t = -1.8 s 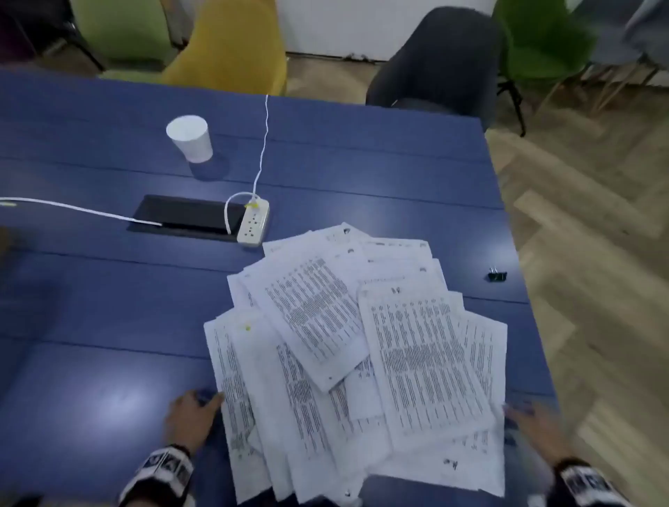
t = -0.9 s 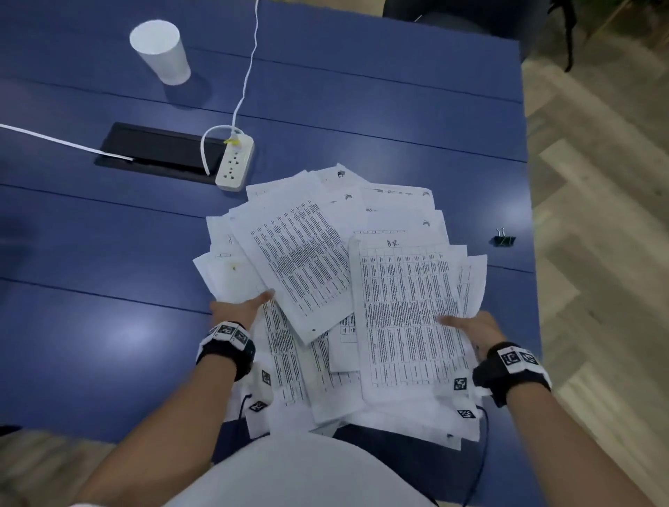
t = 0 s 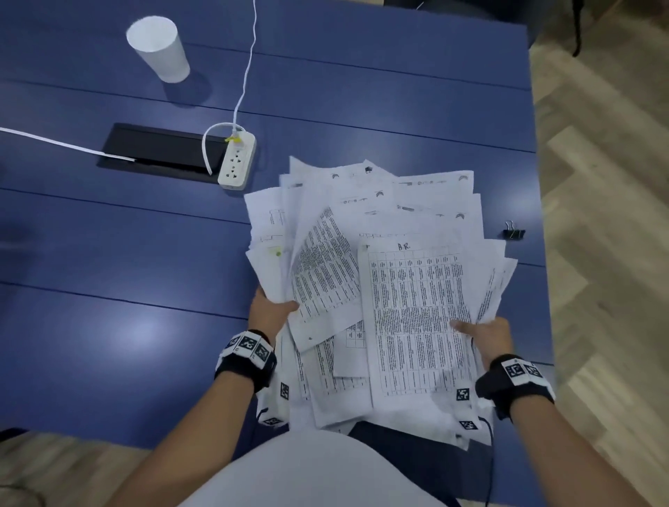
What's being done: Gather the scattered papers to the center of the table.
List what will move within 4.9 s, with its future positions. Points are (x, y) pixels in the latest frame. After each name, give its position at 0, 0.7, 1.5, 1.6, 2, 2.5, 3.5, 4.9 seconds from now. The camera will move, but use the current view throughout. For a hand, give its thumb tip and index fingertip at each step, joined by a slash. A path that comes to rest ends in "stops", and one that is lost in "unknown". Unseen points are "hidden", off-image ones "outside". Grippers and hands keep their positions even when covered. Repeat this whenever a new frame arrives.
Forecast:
stack of printed papers: (374, 301) (380, 302) (413, 280) (406, 275) (364, 293) (364, 287) (385, 276) (383, 285)
left hand: (298, 306)/(279, 288) (276, 297)/(261, 287) (275, 290)/(256, 279) (291, 298)/(275, 283) (286, 262)/(295, 265) (300, 261)/(285, 259) (345, 273)/(301, 265) (347, 281)/(302, 267)
right hand: (447, 316)/(471, 323) (479, 334)/(504, 343) (517, 331)/(515, 321) (486, 322)/(491, 304) (414, 305)/(435, 287) (458, 277)/(476, 289) (433, 287)/(455, 299) (416, 306)/(452, 301)

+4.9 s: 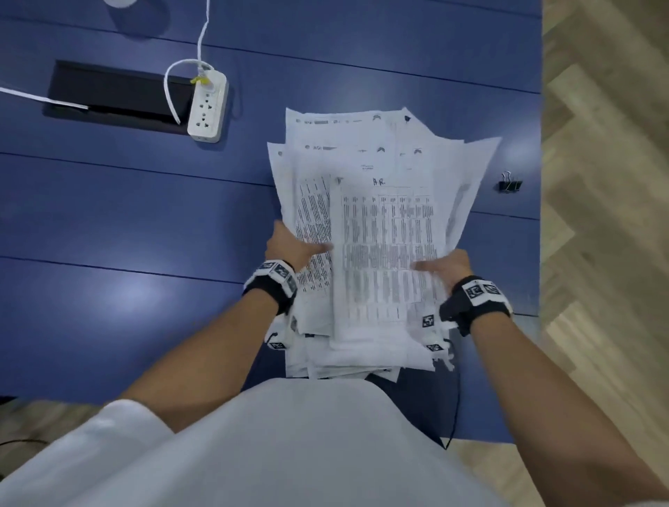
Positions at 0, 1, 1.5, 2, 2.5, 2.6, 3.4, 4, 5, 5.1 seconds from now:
stack of printed papers: (373, 243) (389, 155) (400, 133) (401, 109) (385, 155) (400, 149) (398, 139) (373, 238) (372, 253) (371, 256)
left hand: (335, 240)/(287, 227) (317, 222)/(296, 199) (317, 200)/(291, 174) unknown
right hand: (406, 264)/(444, 257) (443, 230)/(482, 230) (443, 230)/(454, 235) (474, 211)/(483, 211) (470, 204)/(543, 177) (451, 216)/(460, 214) (487, 208)/(488, 204) (428, 235)/(433, 231) (417, 253)/(436, 244) (408, 257)/(432, 254)

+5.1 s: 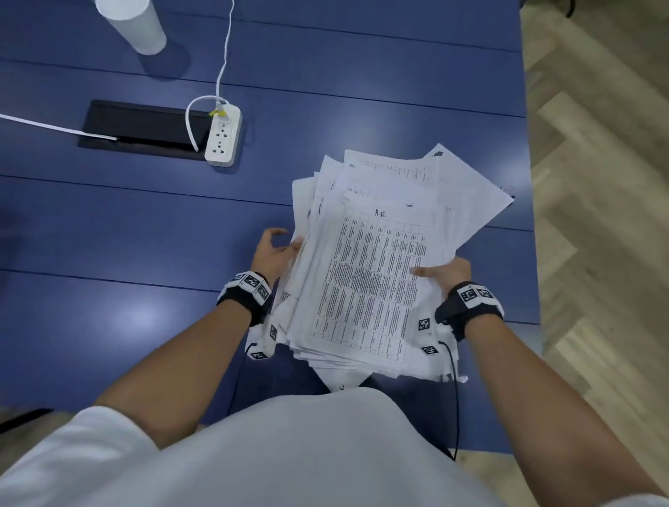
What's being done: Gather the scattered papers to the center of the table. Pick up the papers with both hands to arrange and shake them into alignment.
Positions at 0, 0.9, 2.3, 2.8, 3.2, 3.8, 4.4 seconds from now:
stack of printed papers: (374, 267) (433, 240) (374, 259) (380, 256) (376, 262) stops
single printed sheet: hidden hidden (343, 363) (348, 361) (297, 349) (284, 340) (249, 323)
left hand: (301, 236)/(288, 234) (227, 208)/(223, 218) (330, 363)/(325, 355) (339, 361)/(337, 352) (306, 381)/(312, 369) (283, 365)/(286, 352) (186, 352)/(187, 341)
right hand: (409, 267)/(432, 265) (465, 272)/(486, 265) (410, 256)/(455, 217) (363, 351)/(348, 296) (355, 354)/(347, 293) (356, 370)/(330, 318) (355, 355)/(333, 312)

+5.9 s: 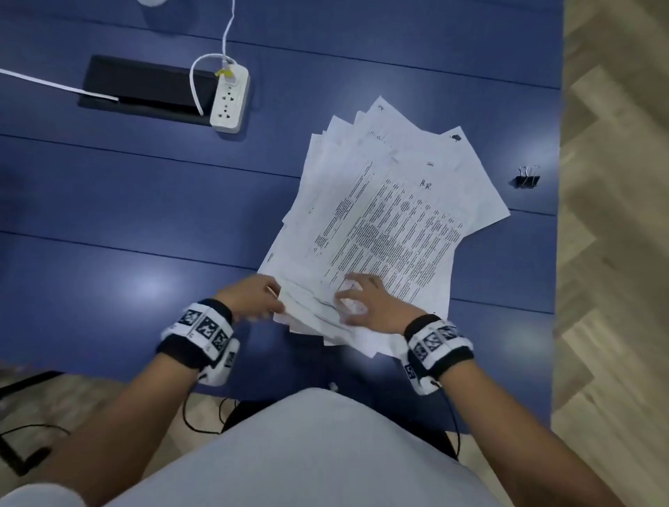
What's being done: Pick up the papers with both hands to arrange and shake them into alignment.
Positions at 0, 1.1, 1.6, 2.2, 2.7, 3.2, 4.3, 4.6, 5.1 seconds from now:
stack of printed papers: (382, 230) (382, 237) (383, 240) (386, 226) (388, 225) (375, 240) (378, 220) (376, 239) (378, 248)
left hand: (282, 310)/(283, 303) (342, 214)/(303, 201) (356, 226)/(327, 218) (351, 225)/(327, 212) (349, 220)/(320, 195) (337, 227)/(301, 201) (328, 210)/(322, 194) (326, 225)/(297, 203) (340, 247)/(313, 239)
right hand: (343, 320)/(336, 298) (440, 181)/(444, 198) (421, 209)/(428, 208) (428, 220)/(439, 208) (427, 219)/(434, 196) (448, 180)/(446, 182) (440, 217)/(432, 220) (439, 218)/(461, 223) (413, 252)/(446, 242)

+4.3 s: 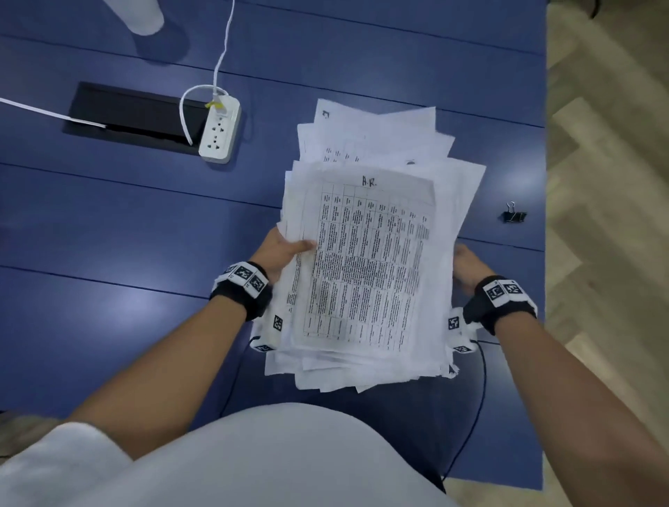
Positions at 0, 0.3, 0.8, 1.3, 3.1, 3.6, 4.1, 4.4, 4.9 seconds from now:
stack of printed papers: (368, 253) (366, 271) (368, 281) (414, 154) hidden (428, 146) (429, 188) (451, 138) (418, 174)
left hand: (317, 245)/(311, 228) (316, 259)/(286, 235) (329, 283)/(302, 273) (322, 227)/(311, 205) unknown
right hand: (430, 253)/(422, 255) (429, 254)/(451, 257) (403, 288)/(436, 276) (462, 243)/(491, 226) unknown

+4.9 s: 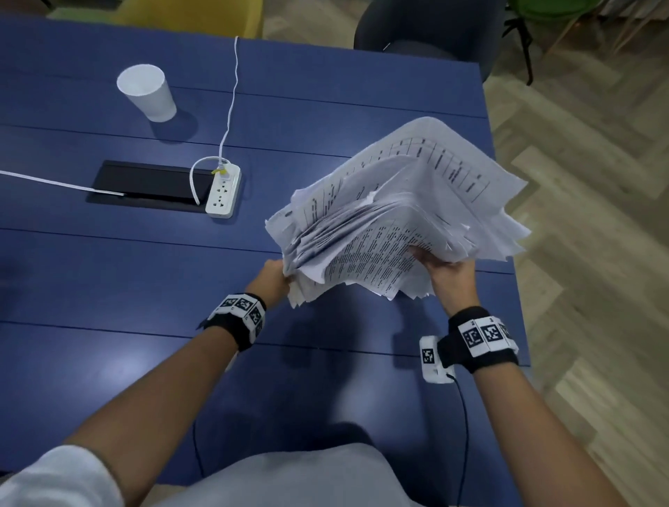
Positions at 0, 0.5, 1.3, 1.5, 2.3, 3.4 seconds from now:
stack of printed papers: (392, 214) (381, 203) (389, 261) (398, 246) (389, 194) (330, 292)
left hand: (286, 281)/(291, 277) (309, 285)/(302, 249) (313, 310)/(304, 245) (321, 262)/(305, 245) (317, 241)/(304, 218) (299, 311)/(304, 308)
right hand: (411, 251)/(421, 231) (409, 257)/(415, 245) unknown

